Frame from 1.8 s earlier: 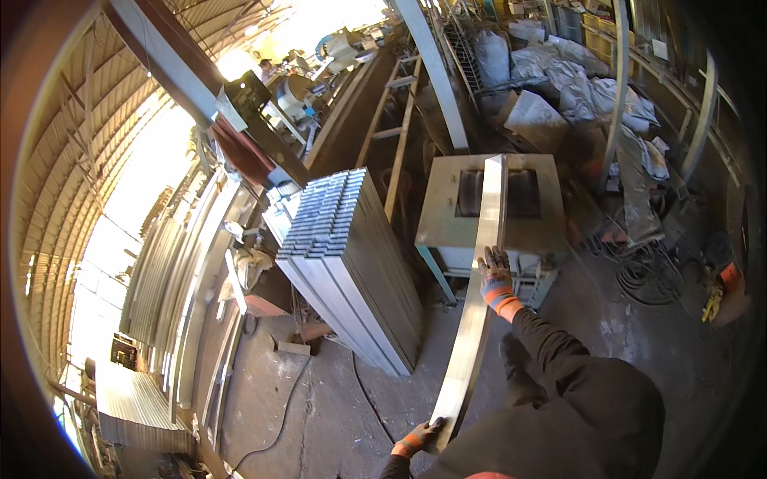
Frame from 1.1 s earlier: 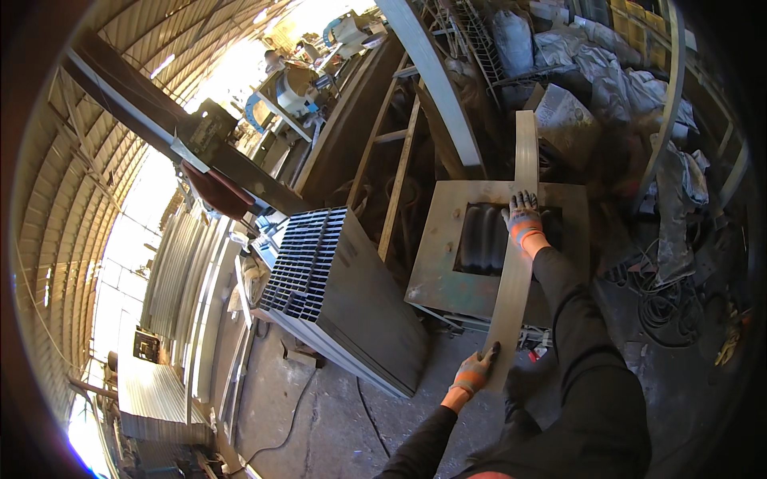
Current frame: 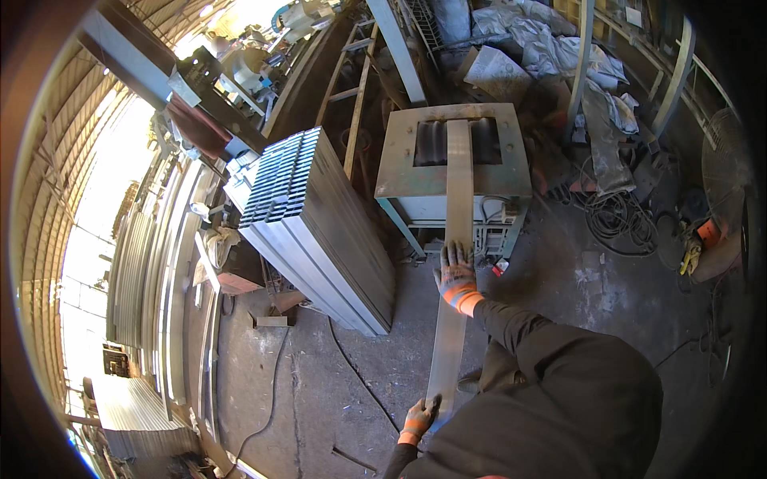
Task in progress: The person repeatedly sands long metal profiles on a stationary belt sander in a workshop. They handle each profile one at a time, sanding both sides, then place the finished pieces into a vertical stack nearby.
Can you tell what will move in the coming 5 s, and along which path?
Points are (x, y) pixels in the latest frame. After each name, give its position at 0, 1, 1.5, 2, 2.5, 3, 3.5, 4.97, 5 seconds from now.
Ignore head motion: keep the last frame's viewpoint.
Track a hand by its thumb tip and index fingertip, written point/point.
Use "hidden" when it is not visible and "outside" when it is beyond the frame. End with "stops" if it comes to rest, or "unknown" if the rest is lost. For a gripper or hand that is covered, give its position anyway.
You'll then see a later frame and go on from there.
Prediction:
pair of long metal profiles: (457, 278) (450, 143) (456, 151) (455, 223) (452, 281) (453, 195) (456, 150) (448, 217) (450, 208)
left hand: (438, 401)/(435, 396) (455, 228)/(435, 228) (462, 250)/(442, 252) (454, 361)/(434, 363) (425, 428)/(417, 425) (437, 309)/(437, 318) (450, 197)/(443, 220) (441, 354)/(419, 355) (443, 340)/(419, 342)
right hand: (436, 270)/(446, 246) (443, 122)/(448, 108) (451, 135)/(454, 120) (445, 215)/(452, 192) (438, 285)/(444, 260) (455, 182)/(457, 162) (443, 123)/(446, 112) (429, 227)/(437, 204) (430, 211)/(439, 186)

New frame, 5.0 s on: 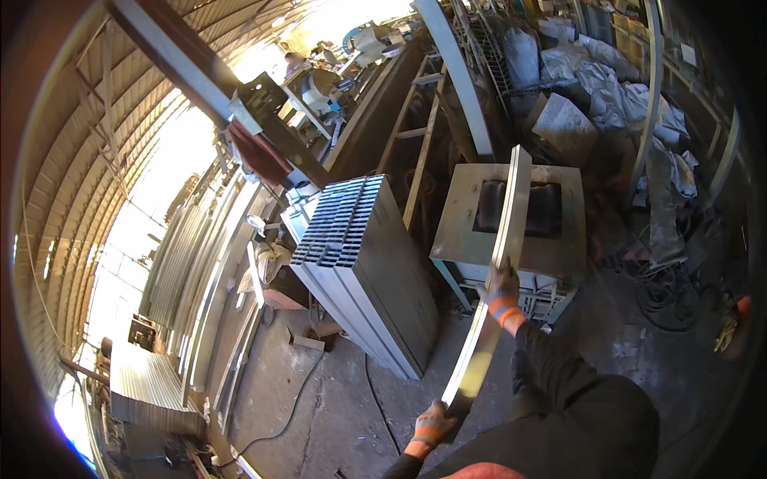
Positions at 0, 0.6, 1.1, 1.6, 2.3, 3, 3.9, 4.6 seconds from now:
pair of long metal profiles: (499, 287) (519, 217) (506, 280) (477, 372) (472, 397) (479, 389) (462, 387) (462, 384)
left hand: (463, 413)/(441, 409) (506, 311)/(490, 303) (489, 399)/(467, 394) outside outside (421, 475)/(429, 476) outside outside
right hand: (479, 286)/(492, 261) (513, 191)/(515, 176) (494, 262)/(492, 247) (466, 371)/(487, 345) (455, 433)/(473, 422) (478, 434)/(469, 419) (460, 421)/(454, 421) (451, 393)/(470, 379)

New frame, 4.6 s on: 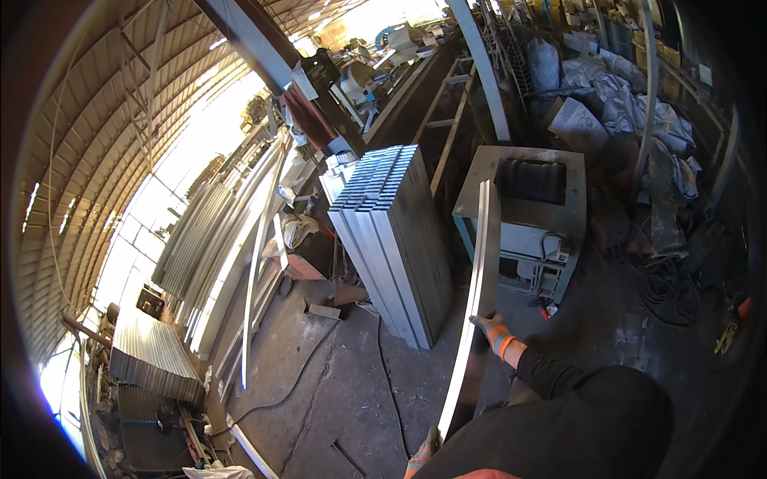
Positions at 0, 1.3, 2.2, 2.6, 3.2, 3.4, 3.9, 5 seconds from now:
pair of long metal profiles: (479, 311) (505, 287) (532, 196) (536, 199) (523, 274) (514, 298) (512, 264) (535, 199)
left hand: (442, 431)/(438, 429) (459, 394)/(445, 396) (512, 240)/(509, 254) (517, 251)/(513, 266) (480, 372)/(476, 380) (467, 402)/(462, 410) (475, 383)/(464, 376) (521, 255)/(512, 264)
right hand: (470, 316)/(486, 311) (489, 290)/(527, 271) (523, 170)/(531, 165) (528, 173)/(534, 165) (509, 264)/(519, 249) (498, 290)/(510, 272) (503, 258)/(517, 233) (526, 180)/(531, 170)

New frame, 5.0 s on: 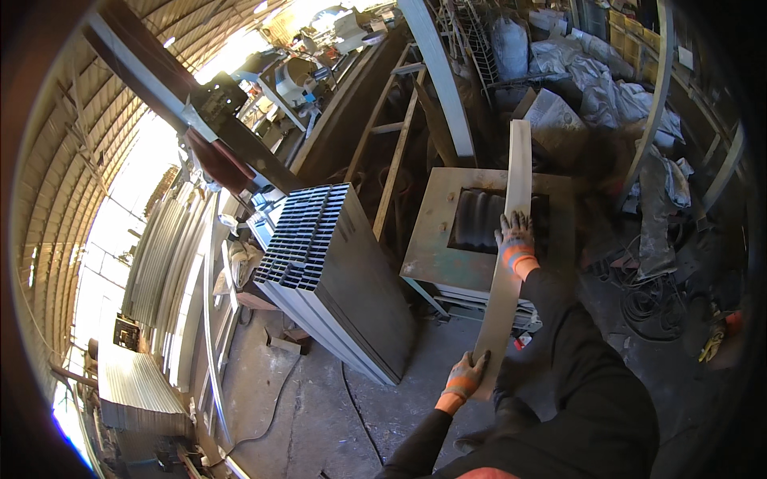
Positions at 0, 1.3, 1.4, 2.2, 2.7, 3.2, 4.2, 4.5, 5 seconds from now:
pair of long metal profiles: (509, 266) (403, 437) (379, 450) (421, 410) (484, 407) (501, 347) (510, 269) (496, 310) (471, 387)
left hand: (487, 354)/(475, 354) outside outside outside outside (445, 466)/(439, 466) (480, 355)/(472, 368) (456, 409)/(447, 413) outside/(417, 478)
right hand: (497, 232)/(505, 216) (394, 456)/(373, 444) (361, 456)/(348, 448) (421, 409)/(418, 400) (497, 365)/(494, 361) (489, 319)/(503, 299) (497, 211)/(514, 195) (486, 256)/(506, 235) (456, 361)/(479, 335)

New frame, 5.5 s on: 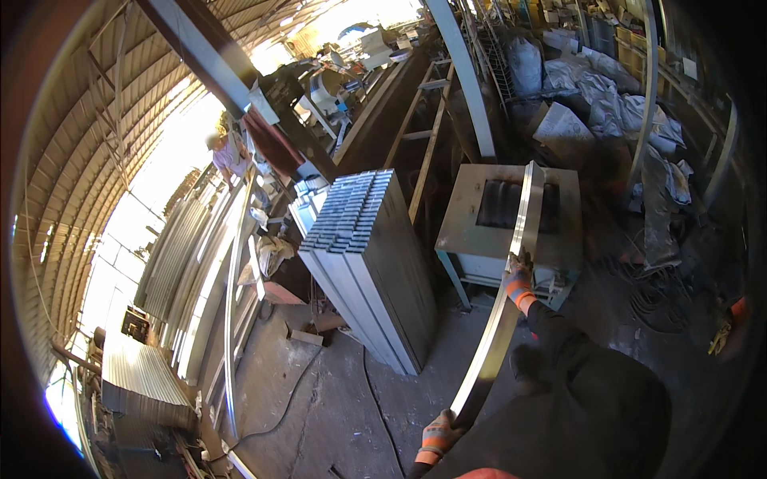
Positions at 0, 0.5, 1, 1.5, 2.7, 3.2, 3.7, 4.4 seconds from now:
pair of long metal profiles: (507, 299) (519, 217) (514, 238) (498, 314) (520, 233) (507, 279) (489, 344) (524, 230)
left hand: (466, 424)/(451, 416) (509, 301)/(492, 295) (492, 346)/(476, 335) (443, 437)/(437, 432) (507, 278)/(502, 295) (479, 357)/(474, 364) (439, 450)/(434, 445) (512, 313)/(497, 301)
right hand: (504, 273)/(509, 254) (517, 184)/(522, 173) (513, 216)/(519, 196) (489, 297)/(502, 273) (508, 190)/(520, 182) (498, 243)/(505, 228) (472, 332)/(480, 322) (522, 201)/(522, 188)

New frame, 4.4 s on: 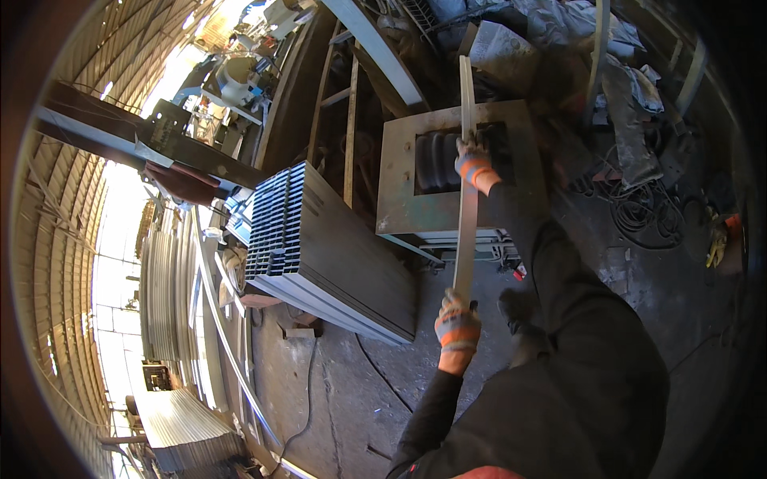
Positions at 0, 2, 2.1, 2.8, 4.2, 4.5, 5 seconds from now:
pair of long metal profiles: (469, 198) (444, 384) (443, 385) (434, 373) (473, 214) (466, 275) (461, 335)
left hand: (472, 305)/(452, 297) (421, 468)/(429, 463) (422, 469)/(431, 464) (436, 475)/(427, 467) (465, 301)/(462, 306) (454, 375)/(451, 374) (445, 442)/(433, 441)
right hand: (461, 157)/(459, 139) (465, 372)/(445, 377) (466, 370)/(444, 376) (437, 366)/(438, 361) (453, 179)/(460, 158) (445, 252)/(455, 225) (438, 347)/(455, 315)

